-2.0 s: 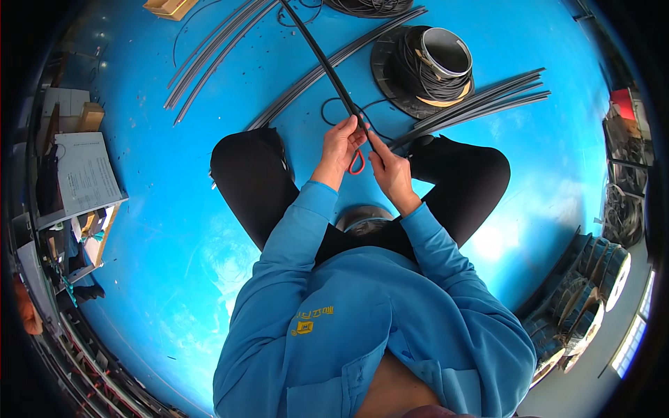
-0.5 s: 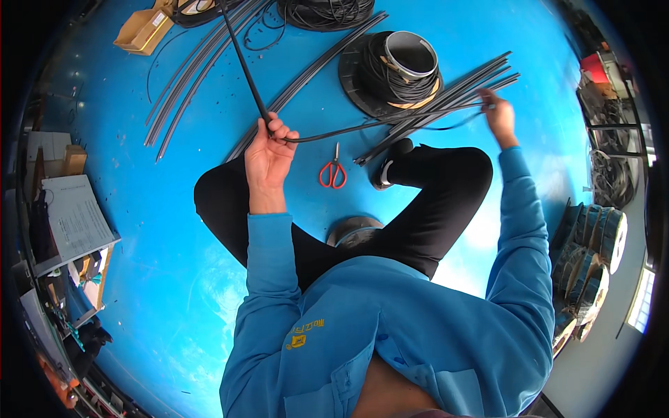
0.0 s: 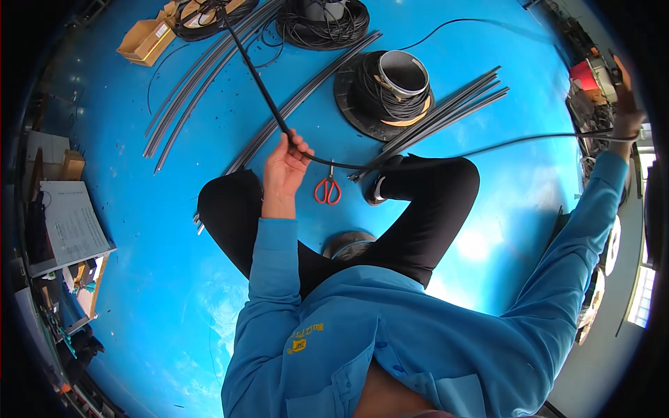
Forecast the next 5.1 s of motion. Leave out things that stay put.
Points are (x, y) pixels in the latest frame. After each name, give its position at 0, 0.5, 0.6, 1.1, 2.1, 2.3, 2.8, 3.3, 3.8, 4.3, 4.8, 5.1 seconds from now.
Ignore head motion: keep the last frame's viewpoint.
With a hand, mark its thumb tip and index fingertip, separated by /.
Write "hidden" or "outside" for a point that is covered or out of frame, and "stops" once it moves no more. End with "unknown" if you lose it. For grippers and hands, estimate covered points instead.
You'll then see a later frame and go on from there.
long black channel strip: (254, 73) (261, 79) (262, 82) (278, 91) (290, 97) (289, 95) (290, 97) (290, 92) (286, 91) (292, 104) stops
black rubber cord: (502, 144) (502, 69) (493, 130) (344, 207) (348, 216) (354, 213) (361, 216) (356, 220) (359, 219) (351, 170) stops
left hand: (280, 135)/(291, 132) (296, 140)/(305, 138) (295, 141)/(304, 139) (309, 139)/(317, 137) (327, 153)/(333, 153) (328, 155)/(335, 155) (335, 161)/(341, 164) (343, 170)/(350, 172) (338, 173)/(344, 173) (333, 169)/(340, 169) stops

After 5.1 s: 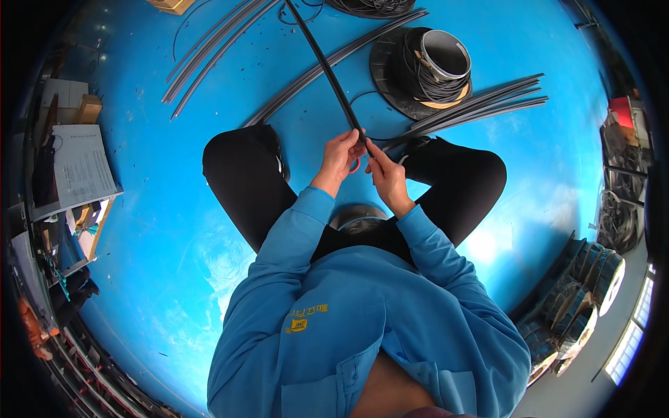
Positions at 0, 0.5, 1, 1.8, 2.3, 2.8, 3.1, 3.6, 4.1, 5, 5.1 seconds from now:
long black channel strip: (325, 65) (328, 61) (322, 60) (314, 40) (312, 35) (319, 54) (323, 58) (326, 65) stops
black rubber cord: (380, 139) (383, 141) (376, 139) (384, 145) (386, 143) (381, 145) (386, 142) (373, 164) (424, 117) (368, 149) (370, 148)
left hand: (357, 133)/(363, 133) (372, 151)/(378, 153) (360, 146)/(366, 149) (359, 140)/(365, 142) (361, 141)/(366, 143) (358, 139)/(364, 141) (359, 137)/(366, 137) (358, 132)/(365, 133) (349, 114)/(361, 113) (349, 119)/(355, 120) (352, 121)/(358, 121)
right hand: (372, 160)/(370, 144) (378, 169)/(376, 151) (372, 168)/(367, 151) (371, 160)/(368, 140) (372, 163)/(369, 144) (377, 168)/(372, 147) (376, 161)/(371, 141) (378, 189)/(372, 179) (473, 110)/(481, 107) (373, 159)/(368, 142) (373, 156)/(369, 137)

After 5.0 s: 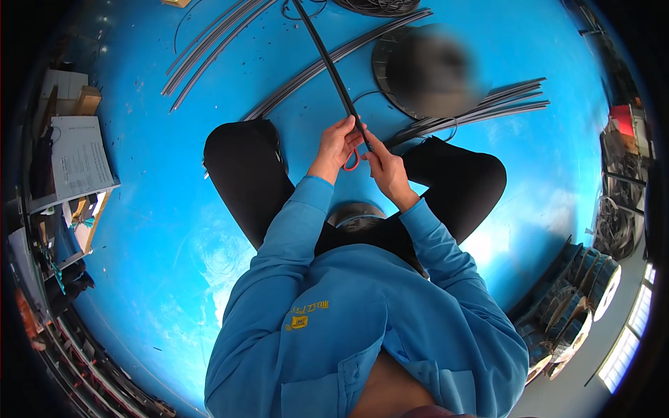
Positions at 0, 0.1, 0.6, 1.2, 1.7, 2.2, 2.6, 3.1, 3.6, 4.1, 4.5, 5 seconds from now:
long black channel strip: (327, 61) (328, 60) (329, 58) (324, 52) (323, 50) (324, 56) (325, 57) (320, 48) stops
black rubber cord: (368, 147) (370, 146) (373, 178) (368, 173) (369, 146) (369, 147) (371, 149) (371, 149) (357, 96) (359, 96) stops
left hand: (350, 117)/(356, 117) (353, 118)/(359, 119) (356, 120)/(363, 122) (357, 127)/(363, 128) (358, 131)/(365, 132) (356, 129)/(362, 132) (358, 130)/(364, 133) (360, 133)/(367, 136) (366, 143)/(373, 146) (363, 143)/(370, 147) (365, 146)/(371, 149) (367, 149)/(372, 151)

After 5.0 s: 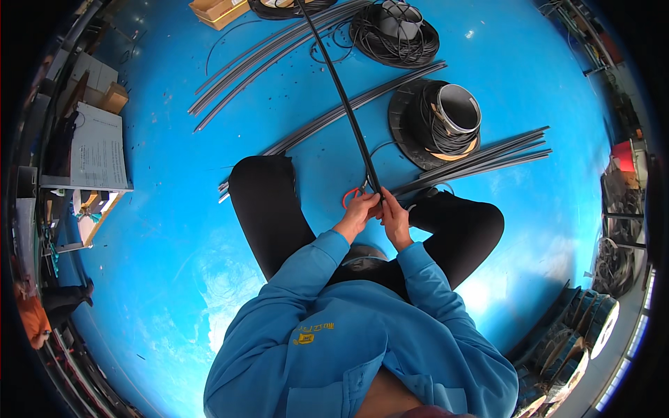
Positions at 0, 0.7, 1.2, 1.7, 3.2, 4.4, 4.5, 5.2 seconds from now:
long black channel strip: (343, 96) (343, 99) (330, 98) (316, 57) (242, 63) (265, 100) (267, 100) (313, 37)
black rubber cord: (377, 148) (377, 148) (368, 171) (369, 173) (367, 182) (369, 186) (368, 186) (381, 233)
left hand: (378, 195)/(382, 197) (377, 202)/(380, 203) (350, 164)/(358, 176) (341, 117)/(354, 131) (239, 69)/(257, 68) (228, 85)/(245, 79) (225, 86)/(244, 80) (315, 99)/(343, 116)
right hand: (385, 204)/(383, 190) (383, 207)/(380, 198) (366, 228)/(365, 229) (377, 221)/(378, 220) (369, 219)/(372, 219) (430, 223)/(435, 207) (428, 222)/(433, 205) (368, 206)/(377, 208)

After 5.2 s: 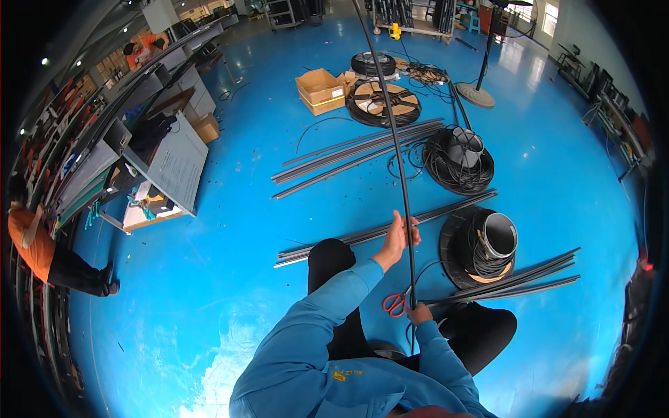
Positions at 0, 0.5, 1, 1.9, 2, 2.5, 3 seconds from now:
long black channel strip: (399, 157) (389, 155) (387, 155) (408, 227) (404, 231) (388, 244) (393, 245)
black rubber cord: (410, 334) (408, 331) (407, 332) (416, 331) (412, 330) (405, 312) (424, 303)
left hand: (394, 211)/(410, 229) (399, 221)/(413, 241) (394, 215)/(408, 239) (399, 287)/(405, 291) (399, 289)/(405, 294) (384, 290)/(387, 294) (390, 286)/(394, 287)
right hand: (406, 310)/(412, 313) (415, 321)/(421, 321) (412, 320)/(421, 320) (406, 257)/(405, 266) (402, 254)/(400, 263) (408, 282)/(408, 285) (393, 308)/(400, 302)

